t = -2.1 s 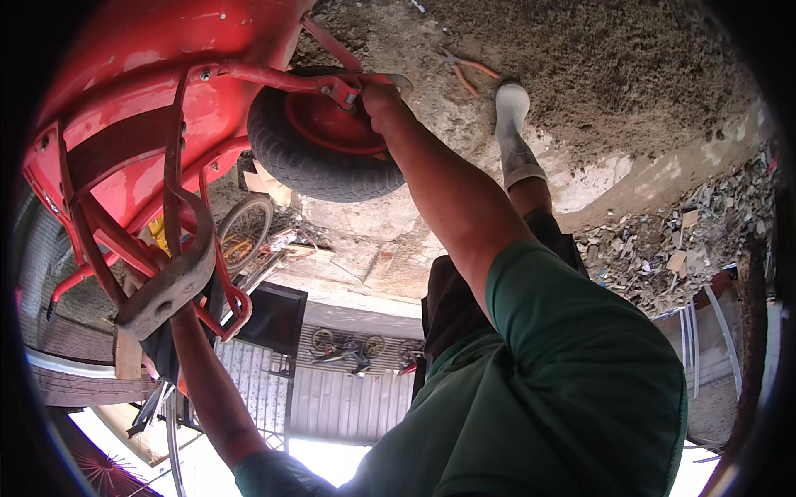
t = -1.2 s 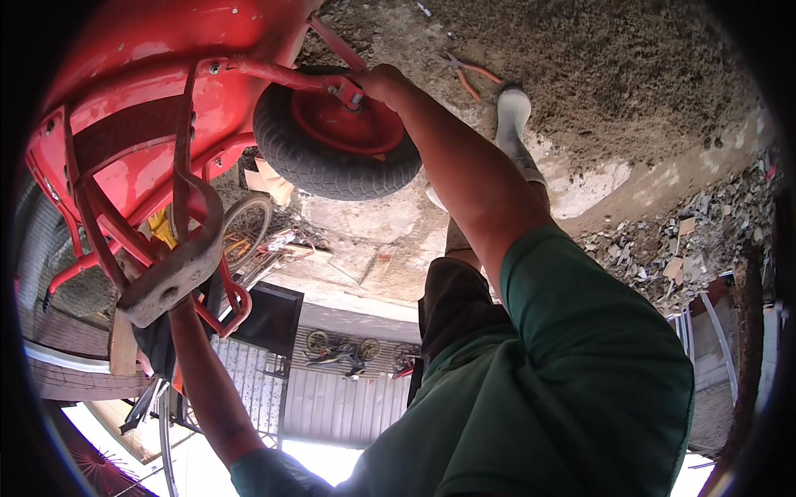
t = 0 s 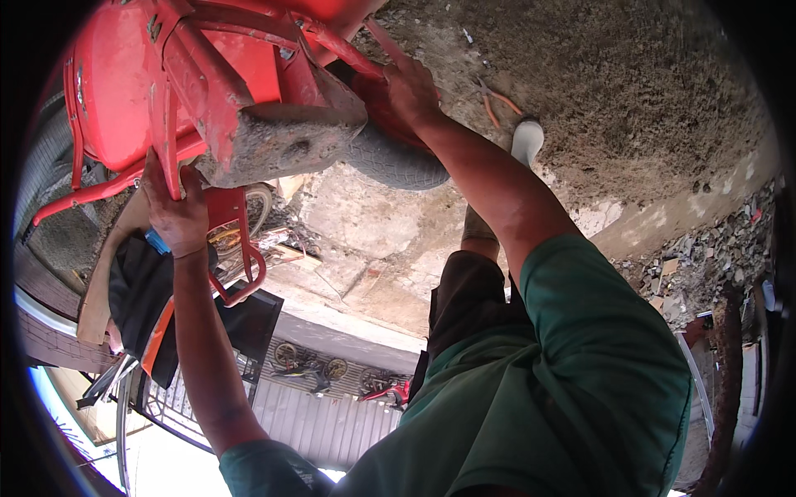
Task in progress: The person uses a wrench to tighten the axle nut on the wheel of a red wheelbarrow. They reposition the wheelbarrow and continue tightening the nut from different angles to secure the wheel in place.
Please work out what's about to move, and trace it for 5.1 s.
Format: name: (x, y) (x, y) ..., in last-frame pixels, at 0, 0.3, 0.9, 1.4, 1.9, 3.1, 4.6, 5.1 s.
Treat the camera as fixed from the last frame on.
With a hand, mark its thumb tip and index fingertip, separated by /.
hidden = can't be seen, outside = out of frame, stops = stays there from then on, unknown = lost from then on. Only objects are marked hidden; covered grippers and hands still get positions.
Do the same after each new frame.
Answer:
red wheelbarrow: (224, 81) (214, 92) (217, 113) (222, 112) (223, 113) (232, 96) (237, 86) (235, 85)
left hand: (182, 167)/(153, 146) (183, 165)/(154, 142) (186, 156)/(153, 137) (186, 152)/(152, 135) (187, 152)/(152, 134) (181, 157)/(150, 141) (181, 160)/(149, 145) (179, 165)/(147, 146)
right hand: (388, 79)/(387, 74) (391, 81)/(394, 69) (392, 76)/(402, 62) (400, 77)/(406, 58) (397, 79)/(401, 65) (461, 77)/(457, 85) (416, 82)/(406, 80) (414, 80)/(404, 84)

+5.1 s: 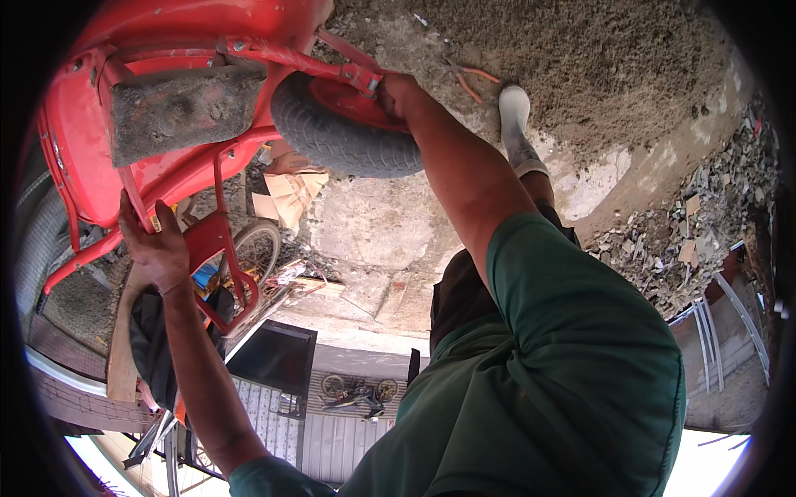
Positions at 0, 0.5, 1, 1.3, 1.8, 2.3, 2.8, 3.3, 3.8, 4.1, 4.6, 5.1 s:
red wheelbarrow: (199, 118) (182, 109) (200, 86) (198, 83) (201, 75) (201, 78) (197, 80) (200, 77) (209, 68) (199, 78) (195, 85) (204, 75)
left hand: (157, 202)/(126, 191) (162, 206)/(130, 197) (166, 211)/(145, 200) (163, 212)/(137, 201) (164, 212)/(135, 204) (165, 216)/(136, 205) (163, 221)/(140, 208) (167, 218)/(138, 206) (169, 207)/(141, 194) (165, 220)/(138, 210) (165, 227)/(137, 215) (165, 215)/(136, 204)
right hand: (381, 73)/(372, 80) (378, 83)/(368, 77) (386, 79)/(377, 83) (374, 85)/(364, 89) (376, 85)/(367, 90) (377, 83)/(370, 87) (373, 86)/(366, 88) (372, 84)/(365, 90) (376, 76)/(368, 77) (376, 81)/(367, 82) (368, 85)/(359, 92) (377, 85)/(370, 91)

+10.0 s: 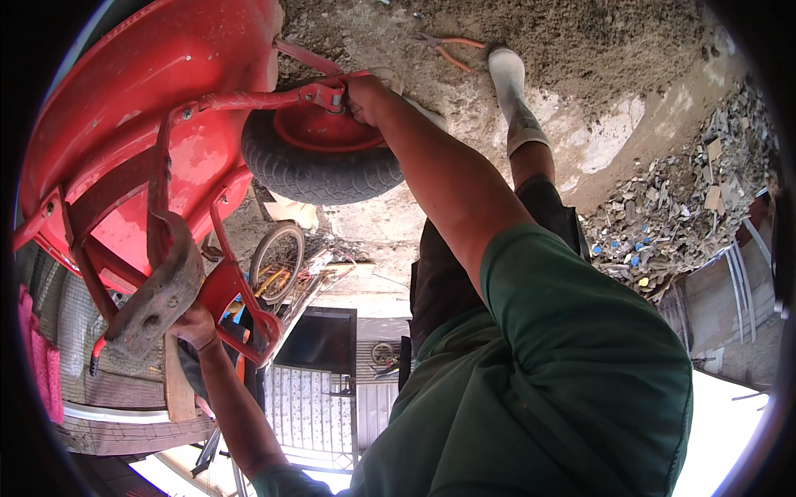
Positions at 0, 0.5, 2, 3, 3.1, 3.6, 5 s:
left hand: (181, 284)/(158, 283) (181, 286)/(159, 285) (319, 167)/(318, 147) (337, 78)/(330, 76) (337, 78)/(329, 76) (333, 75)/(329, 77) (332, 79)/(325, 81)

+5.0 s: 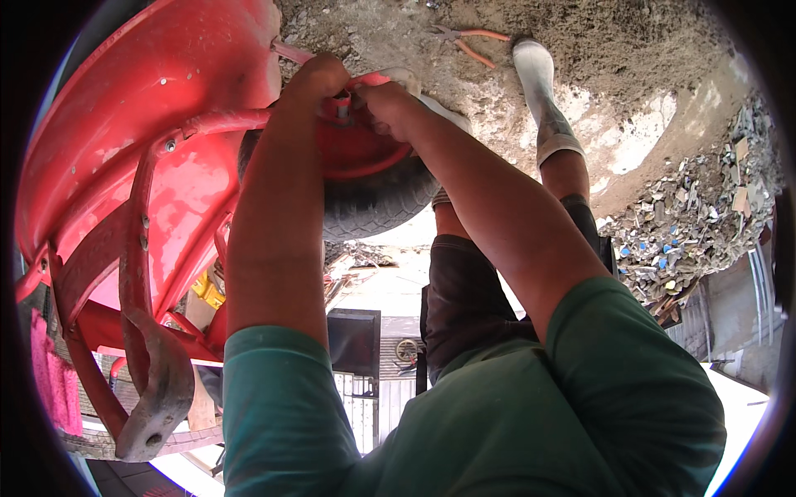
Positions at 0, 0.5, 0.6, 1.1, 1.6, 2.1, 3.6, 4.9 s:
orange-handled pliers: (468, 41) (468, 41) (468, 41) (468, 41) (468, 41) (468, 41) (462, 34) (587, 262)
right hand: (359, 92)/(357, 104) (357, 92)/(353, 105) (359, 95)/(362, 98) (331, 112)/(342, 104) (339, 112)/(337, 106) (377, 99)/(394, 84) (469, 41)/(459, 28) (611, 252)/(589, 251)

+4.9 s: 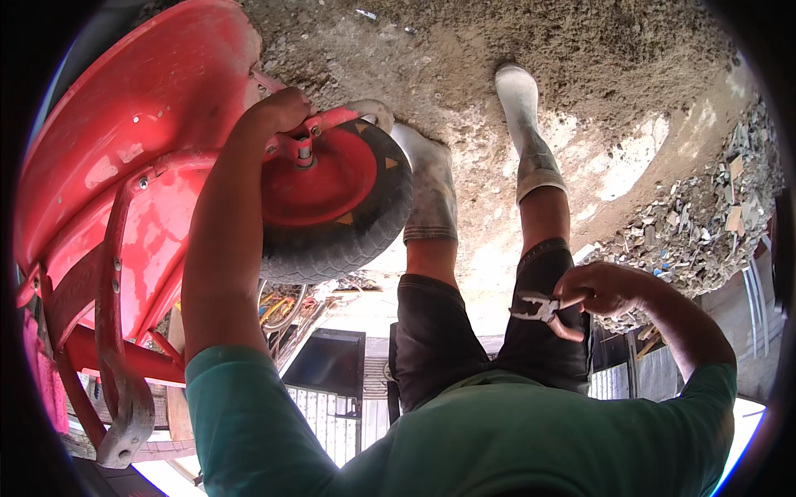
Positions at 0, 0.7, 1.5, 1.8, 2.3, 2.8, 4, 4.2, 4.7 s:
orange-handled pliers: (555, 309) (398, 147) (366, 144) (363, 145) (361, 145) (375, 135) (364, 142) stops
right hand: (584, 295)/(561, 295) (431, 170)/(410, 155) (397, 153)/(371, 146) (394, 156)/(358, 142) (390, 168)/(361, 162) (406, 147)/(382, 128) (404, 157)/(358, 135) (399, 160)/(359, 135) (400, 163)/(359, 140)

